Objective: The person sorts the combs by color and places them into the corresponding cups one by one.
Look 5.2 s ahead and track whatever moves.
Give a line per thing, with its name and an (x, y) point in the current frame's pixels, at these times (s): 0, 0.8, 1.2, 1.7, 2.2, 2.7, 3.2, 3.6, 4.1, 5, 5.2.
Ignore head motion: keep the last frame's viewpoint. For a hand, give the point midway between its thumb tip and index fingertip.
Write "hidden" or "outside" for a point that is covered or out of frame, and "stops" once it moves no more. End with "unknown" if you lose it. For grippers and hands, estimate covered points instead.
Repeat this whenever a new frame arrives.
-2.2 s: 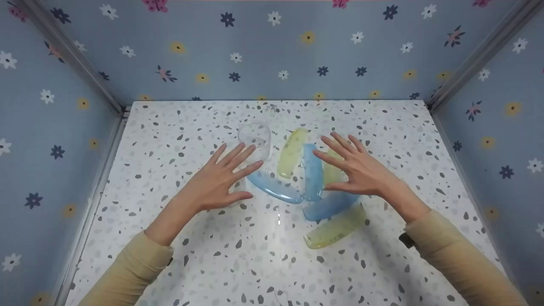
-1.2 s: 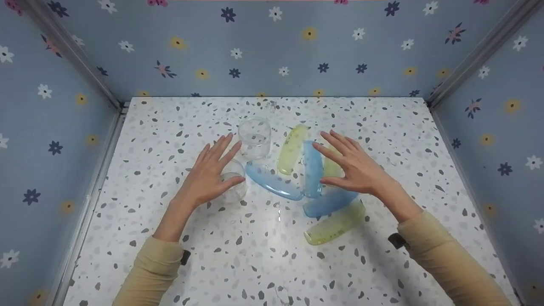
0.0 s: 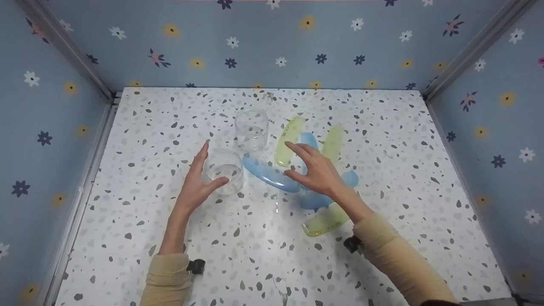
clear plastic cup: (224, 172) (224, 172) (225, 171) (233, 169) (233, 170) (235, 170) (240, 169) (245, 168) (251, 168) (245, 169) (243, 169)
blue comb: (269, 175) (269, 175) (265, 173) (264, 172) (266, 169) (272, 156) (279, 141) (281, 130) (272, 125) (248, 142) (246, 147)
left hand: (212, 156) (215, 163) (218, 162) (227, 162) (227, 162) (228, 163) (233, 162) (237, 161) (245, 160) stops
right hand: (279, 153) (260, 167) (260, 169) (262, 171) (265, 169) (271, 156) (276, 140) (277, 130) (267, 126) (245, 143) (245, 147)

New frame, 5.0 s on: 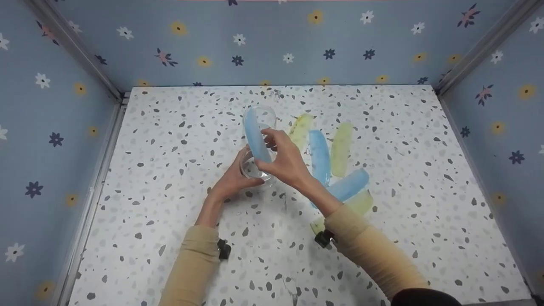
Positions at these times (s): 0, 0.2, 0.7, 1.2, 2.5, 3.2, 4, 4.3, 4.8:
blue comb: (256, 140) (254, 145) (251, 149) (244, 157) stops
right hand: (254, 142) (253, 146) (252, 151) (250, 152) (299, 136) (312, 144) (311, 152) stops

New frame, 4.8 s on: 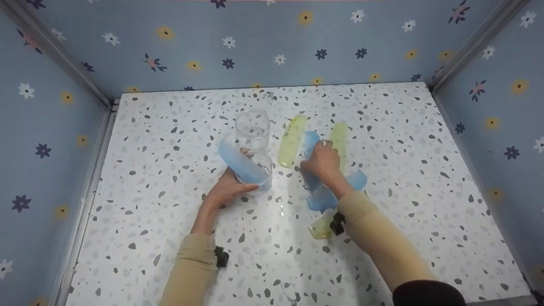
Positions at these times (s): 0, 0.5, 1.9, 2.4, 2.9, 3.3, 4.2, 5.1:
blue comb: (311, 153) (313, 154) (311, 128) (296, 121) (281, 123) (268, 131) (256, 151) (244, 160)
right hand: (305, 154) (306, 152) (309, 120) (293, 113) (276, 115) (263, 126) (251, 147) (258, 150)

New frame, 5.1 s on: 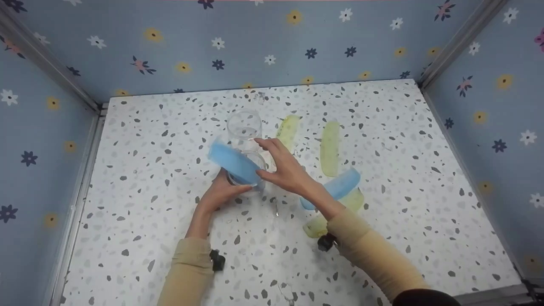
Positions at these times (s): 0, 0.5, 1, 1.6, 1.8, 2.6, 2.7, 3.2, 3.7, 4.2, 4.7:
blue comb: (336, 187) (336, 187) (336, 187) (336, 187) (336, 187) (336, 187) (336, 187) (324, 194) (324, 193) (324, 193) (323, 187)
right hand: (250, 151) (268, 151) (284, 161) (300, 173) (303, 177) (317, 191) (318, 191) (319, 189) (318, 187) (319, 189) (314, 186)

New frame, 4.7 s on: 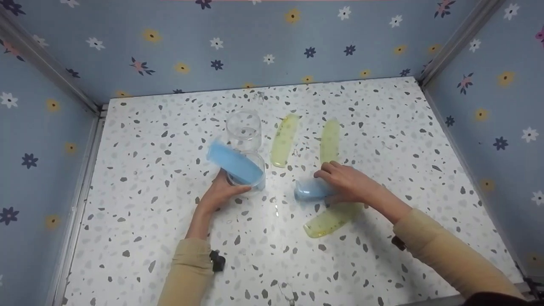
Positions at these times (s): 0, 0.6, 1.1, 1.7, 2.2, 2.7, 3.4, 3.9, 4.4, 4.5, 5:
blue comb: (318, 189) (318, 175) (317, 167) (299, 158) (288, 150) (275, 143) (256, 140) (245, 148) (237, 152) (237, 152) (233, 161)
right hand: (314, 186) (311, 171) (309, 165) (292, 155) (282, 148) (269, 141) (250, 139) (240, 145) (232, 149) (232, 150) (236, 158)

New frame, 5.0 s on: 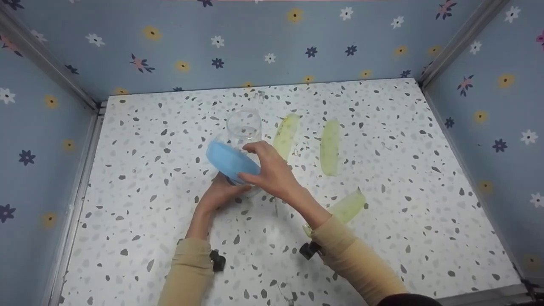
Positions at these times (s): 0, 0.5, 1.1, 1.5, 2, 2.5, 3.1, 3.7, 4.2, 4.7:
clear plastic cup: (243, 176) (246, 172) (247, 168) (238, 165) (225, 161) (213, 158) (205, 154) stops
blue comb: (231, 165) (231, 165) (235, 164) (225, 161) (211, 159) (198, 157) (189, 156) stops
blue comb: (232, 162) (232, 162) (237, 162) (227, 159) (212, 157) (199, 155) (190, 154) stops
blue comb: (234, 160) (235, 161) (235, 161) (224, 157) (210, 155) (197, 153) (189, 152) stops
left hand: (238, 169) (239, 169) (237, 167) (228, 162) (214, 158) (203, 155) (195, 153) (188, 156) (185, 163) (197, 171)
right hand: (236, 158) (243, 156) (262, 153) (275, 154) (292, 160) (306, 171) (315, 188) (319, 202) (322, 209) (325, 212)

